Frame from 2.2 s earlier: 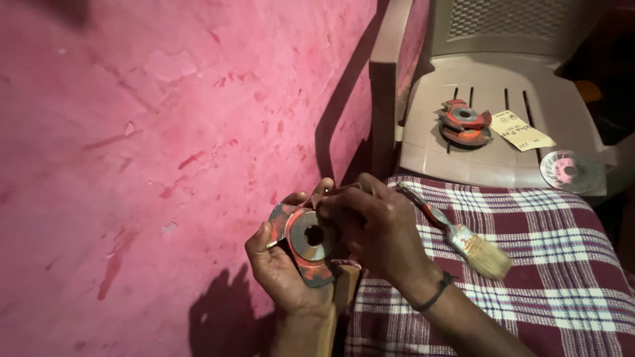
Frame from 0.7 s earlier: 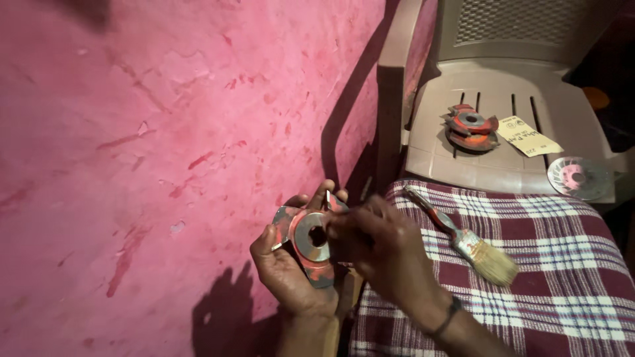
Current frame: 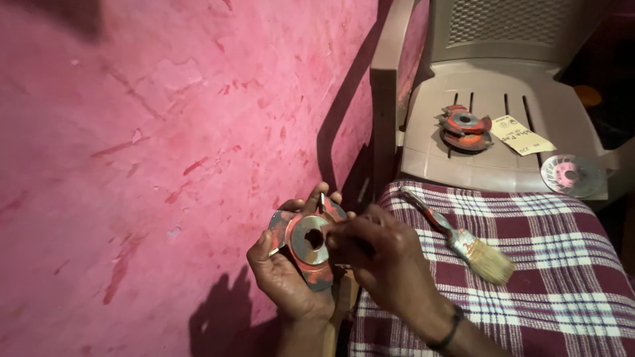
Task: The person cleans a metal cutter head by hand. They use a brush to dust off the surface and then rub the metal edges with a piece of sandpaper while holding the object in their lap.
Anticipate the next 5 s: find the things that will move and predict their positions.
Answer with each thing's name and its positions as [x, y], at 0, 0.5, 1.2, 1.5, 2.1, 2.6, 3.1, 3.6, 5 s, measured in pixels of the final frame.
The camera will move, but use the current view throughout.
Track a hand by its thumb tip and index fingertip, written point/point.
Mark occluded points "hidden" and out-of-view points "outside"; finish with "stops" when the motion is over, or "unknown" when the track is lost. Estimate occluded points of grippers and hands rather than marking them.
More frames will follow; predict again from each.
red three-winged metal cutter head: [313, 240] [314, 239] [309, 241] [309, 241] [307, 240] [311, 243] [308, 241] [308, 241] [323, 232]
small piece of brown sandpaper: [337, 250] [329, 215] [327, 239] [315, 206] [334, 258] [318, 210] [332, 254] [324, 226] hidden
left hand: [265, 231]/[299, 204] [268, 228]/[305, 198] [265, 235]/[299, 208] [264, 232]/[299, 204] [259, 236]/[290, 208] [266, 231]/[300, 204] [260, 237]/[295, 205] [263, 234]/[295, 209] [280, 218]/[307, 197]
right hand: [335, 245]/[334, 229] [331, 220]/[330, 208] [329, 231]/[326, 221] [323, 215]/[321, 205] [335, 258]/[333, 248] [323, 221]/[320, 211] [338, 254]/[329, 240] [331, 227]/[328, 220] [414, 308]/[388, 282]

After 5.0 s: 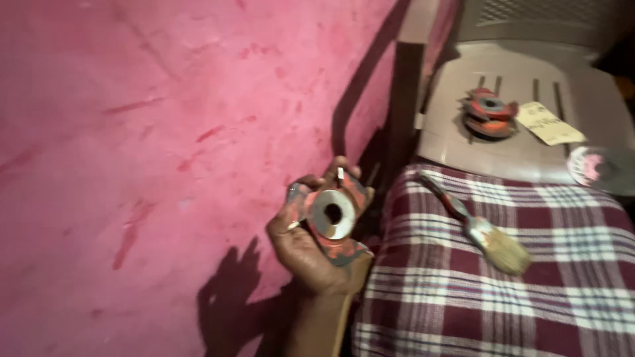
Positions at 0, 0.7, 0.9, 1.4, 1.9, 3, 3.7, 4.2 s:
red three-winged metal cutter head: [331, 215] [309, 216] [314, 217] [317, 222] [320, 222] [315, 225] stops
small piece of brown sandpaper: hidden hidden hidden [378, 200] [363, 207] [335, 234] [330, 219] [337, 230]
left hand: [287, 198]/[315, 178] [257, 210]/[291, 181] [265, 207]/[298, 183] [262, 207]/[301, 186] [268, 206]/[309, 188] [269, 213]/[302, 192] [266, 211]/[304, 189] [265, 211]/[299, 190]
right hand: [424, 296]/[398, 269] [434, 302]/[406, 271] [459, 329]/[422, 290] [383, 207]/[374, 179] [377, 202]/[374, 190] [342, 225]/[336, 210] [333, 211]/[330, 197] [342, 228]/[337, 216]

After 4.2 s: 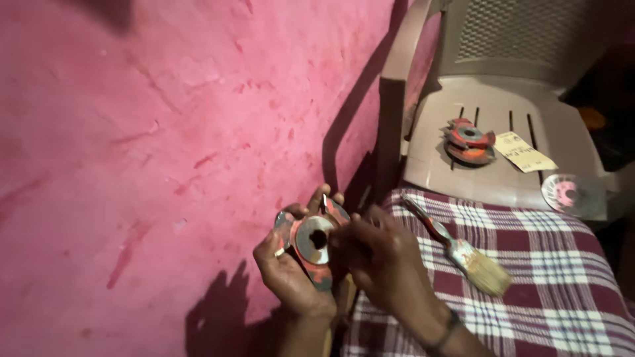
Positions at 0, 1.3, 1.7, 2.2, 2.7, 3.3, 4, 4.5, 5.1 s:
small piece of brown sandpaper: [339, 250] [338, 256] [344, 257] [434, 284] [451, 286] stops
paintbrush with pale bristles: [459, 252] [459, 252] [459, 252] [459, 252] [452, 247] [463, 183] [439, 206] [388, 205] [395, 210]
left hand: [272, 230]/[303, 211] [272, 229]/[302, 208] [273, 231]/[306, 212] [266, 215]/[298, 197] [273, 220]/[307, 205] [274, 225]/[307, 206] [258, 224]/[298, 195] [264, 228]/[298, 196] [259, 224]/[290, 191]
right hand: [342, 248]/[338, 237] [343, 249]/[339, 239] [342, 240]/[342, 228] [415, 264]/[409, 253] [446, 256]/[446, 234] [436, 192]/[441, 174] [395, 216]/[407, 202] [366, 210]/[375, 205] [388, 221]/[379, 206]

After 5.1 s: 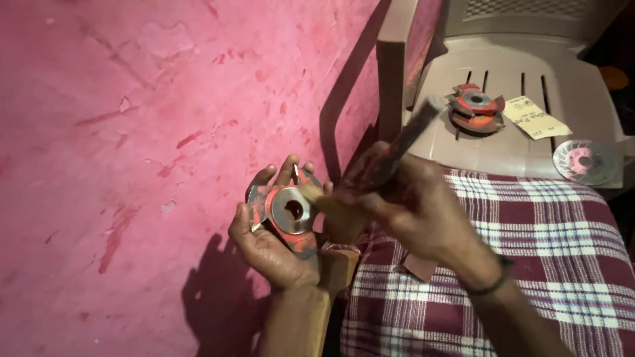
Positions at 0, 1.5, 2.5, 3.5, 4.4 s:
small piece of brown sandpaper: [420, 265] [420, 265] [420, 265] [421, 273] [491, 160]
paintbrush with pale bristles: [365, 183] [363, 186] [465, 207] [472, 239] [472, 239]
right hand: [370, 196]/[360, 180] [370, 191]/[369, 182] [448, 194]/[452, 190] [406, 250]/[415, 268] [495, 145]/[483, 138]

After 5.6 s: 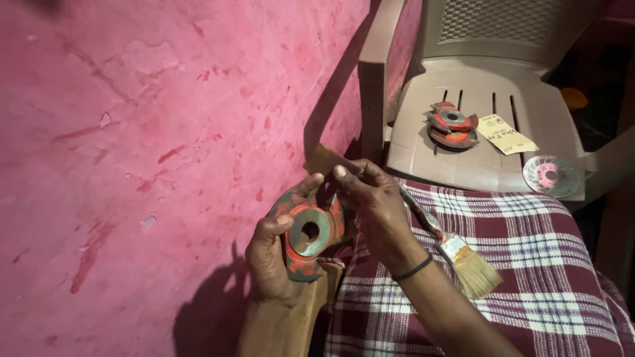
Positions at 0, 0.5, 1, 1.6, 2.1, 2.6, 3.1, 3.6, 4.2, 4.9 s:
small piece of brown sandpaper: [327, 163] [329, 160] [325, 163] [326, 161] [332, 159] [312, 169] [318, 171] stops
left hand: [284, 218]/[316, 179] [291, 216]/[320, 176] [310, 220]/[321, 177] [308, 217]/[320, 176] [309, 219]/[327, 178] [294, 215]/[312, 178] stops
right hand: [339, 169]/[340, 171] [339, 180]/[338, 172] [371, 157]/[347, 163] [363, 154]/[354, 154] [349, 159]/[347, 138] [344, 170]/[337, 166] [362, 159]/[351, 162] [353, 156]/[343, 158] [358, 156]/[346, 152] [361, 162]/[348, 153]

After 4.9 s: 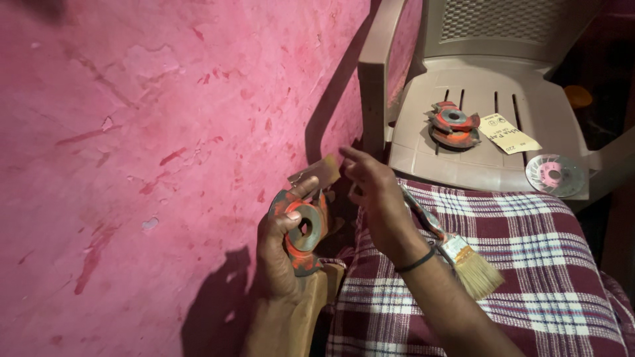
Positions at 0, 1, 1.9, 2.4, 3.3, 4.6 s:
red three-winged metal cutter head: [304, 229] [297, 229] [284, 228] [285, 228] [282, 229] [277, 232]
small piece of brown sandpaper: [316, 174] [377, 164] [354, 184] [351, 187] [351, 184] [338, 190]
left hand: [291, 216]/[313, 184] [257, 211]/[299, 193] [232, 210]/[283, 193] [232, 212]/[282, 194] [229, 212]/[278, 197] [225, 211]/[279, 200]
right hand: [357, 165]/[344, 156] [401, 155]/[395, 159] [359, 185]/[352, 177] [355, 185]/[349, 189] [355, 186]/[349, 176] [341, 205]/[340, 195]

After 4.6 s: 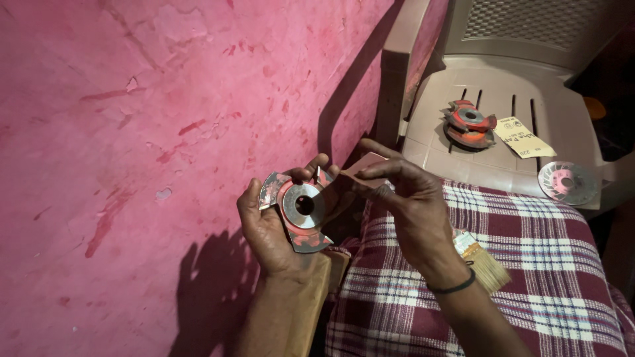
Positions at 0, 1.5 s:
small piece of brown sandpaper: [364, 172] [314, 201]
left hand: [252, 180]/[307, 175] [266, 179]/[314, 168]
right hand: [365, 187]/[365, 176] [316, 202]/[315, 189]

